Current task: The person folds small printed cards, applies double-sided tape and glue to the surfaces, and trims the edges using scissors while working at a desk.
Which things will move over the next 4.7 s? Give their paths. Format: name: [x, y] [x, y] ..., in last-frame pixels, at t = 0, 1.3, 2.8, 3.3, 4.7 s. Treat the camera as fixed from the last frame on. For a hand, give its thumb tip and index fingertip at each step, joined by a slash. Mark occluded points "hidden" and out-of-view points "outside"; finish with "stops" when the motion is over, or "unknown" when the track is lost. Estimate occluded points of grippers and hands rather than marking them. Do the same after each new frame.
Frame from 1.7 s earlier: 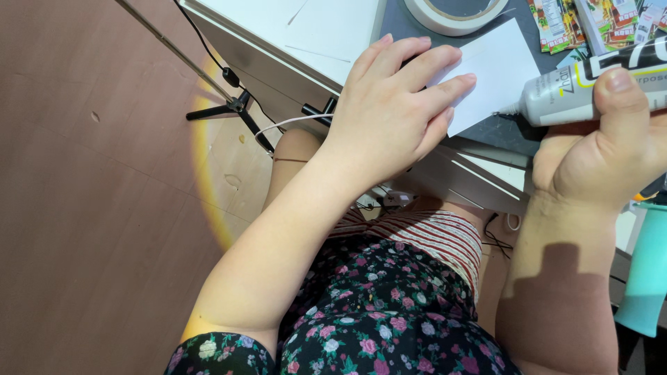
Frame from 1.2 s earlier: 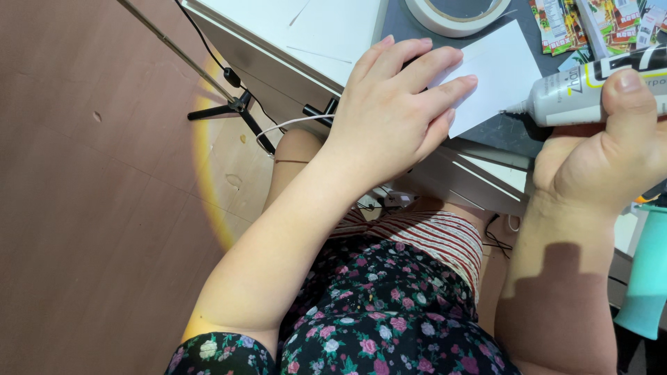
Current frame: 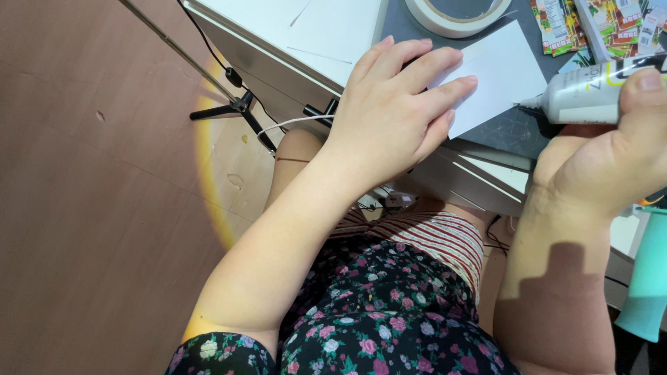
E7000 glue tube: [627, 85] outside outside stops
small printed card with white back: [487, 80] [488, 81] [490, 79] [466, 90] [472, 88]
left hand: [450, 108]/[468, 84] [450, 108]/[469, 85] [452, 108]/[470, 85] [451, 110]/[473, 73] [451, 113]/[475, 67]
right hand: [642, 78]/[659, 55] outside [581, 88]/[609, 32] [534, 102]/[533, 66] [533, 130]/[544, 57]

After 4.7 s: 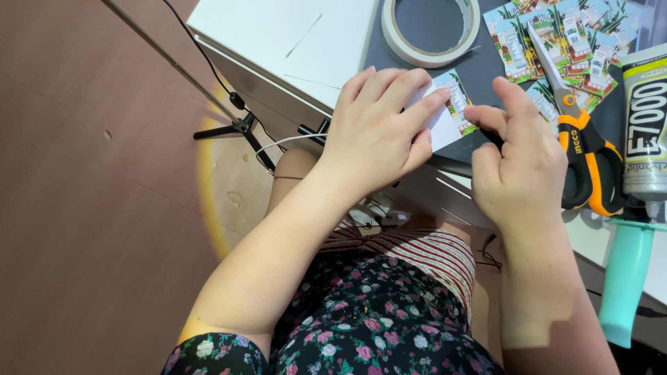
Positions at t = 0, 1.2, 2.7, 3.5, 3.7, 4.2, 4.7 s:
E7000 glue tube: [648, 125] [651, 120] [536, 64] [524, 74] [527, 73] [528, 79] [525, 75]
left hand: [425, 132]/[443, 92] [425, 127]/[440, 96] [421, 129]/[437, 113] [423, 130]/[432, 114] stops
right hand: [496, 146]/[499, 85] [665, 85]/[664, 89] [524, 61]/[584, 42] [522, 70]/[578, 47] [525, 69]/[577, 50] [527, 73]/[579, 52] [524, 70]/[572, 50]

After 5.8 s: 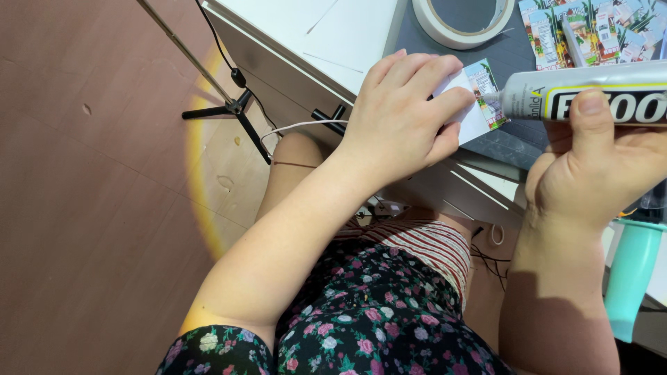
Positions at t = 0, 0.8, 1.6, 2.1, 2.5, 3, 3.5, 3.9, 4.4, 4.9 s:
E7000 glue tube: [604, 95] [611, 119] [638, 127] [654, 122] [664, 118] outside stops
left hand: [451, 122]/[461, 102] [456, 120]/[471, 98] [455, 119]/[470, 97] [456, 120]/[469, 97] [456, 120]/[471, 95] [457, 115]/[470, 99] [431, 125]/[431, 111] [458, 117]/[476, 87] [479, 126]/[478, 101] [484, 116]/[468, 103]
right hand: [588, 88]/[645, 70] [596, 112]/[661, 90] [656, 137]/outside unknown

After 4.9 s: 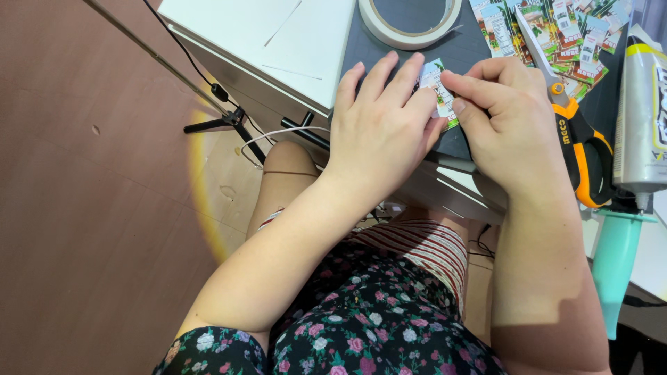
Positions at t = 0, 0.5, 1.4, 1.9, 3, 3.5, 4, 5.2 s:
left hand: [441, 114]/[423, 102] [436, 108]/[420, 103] [432, 110]/[418, 104] [431, 108]/[417, 105] [439, 118]/[420, 102] [433, 130]/[421, 105] [419, 129]/[421, 106] [424, 126]/[440, 101]
right hand: [459, 98]/[443, 78] [453, 107]/[442, 78] [463, 104]/[428, 70] [468, 106]/[425, 70] [488, 145]/[459, 114] [486, 148]/[460, 112] [487, 147]/[466, 109] [475, 148]/[446, 118]

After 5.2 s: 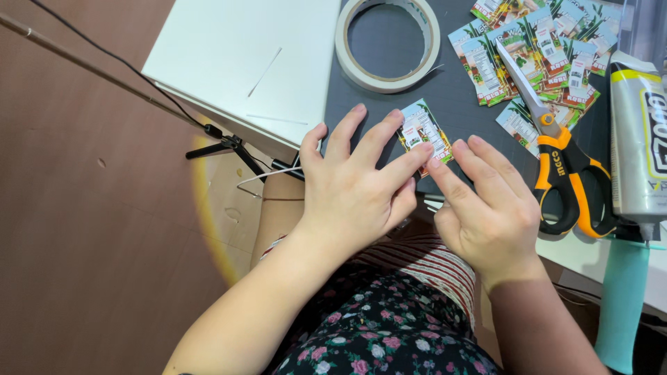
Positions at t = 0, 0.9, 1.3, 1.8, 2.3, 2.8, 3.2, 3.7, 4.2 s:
left hand: [410, 173]/[424, 148] [412, 169]/[429, 147] [413, 171]/[430, 146] [412, 171]/[431, 147] [415, 170]/[427, 149] [428, 154]/[421, 151] [425, 161]/[425, 148] [400, 192]/[405, 147] [382, 198]/[413, 158]
right hand: [464, 190]/[432, 162] [459, 189]/[433, 159] [461, 188]/[434, 162] [459, 187]/[434, 163] [461, 187]/[433, 162] [468, 186]/[447, 152] [459, 183]/[437, 160] stops

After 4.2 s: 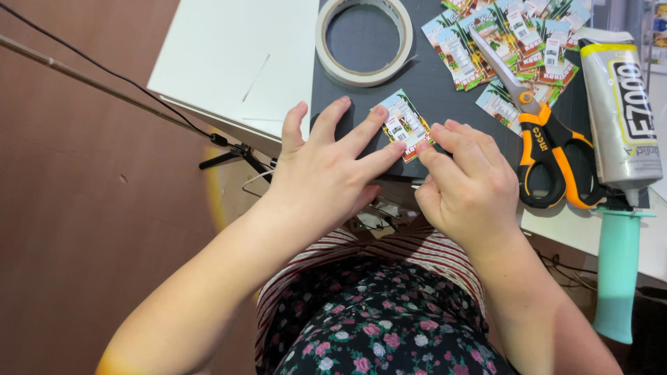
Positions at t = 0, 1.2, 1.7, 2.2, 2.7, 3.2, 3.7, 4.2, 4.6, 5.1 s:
left hand: [372, 187]/[396, 145] [399, 176]/[400, 121] [414, 172]/[402, 102] [395, 134]/[399, 107] [414, 145]/[416, 99] [404, 135]/[413, 99] [394, 160]/[392, 132] [421, 186]/[420, 136] [405, 173]/[408, 118] [393, 170]/[376, 96]
right hand: [441, 164]/[420, 147] [441, 165]/[420, 148] [437, 165]/[421, 150] [429, 163]/[427, 160] [433, 168]/[423, 155] [431, 169]/[425, 153] [439, 167]/[420, 149] stops

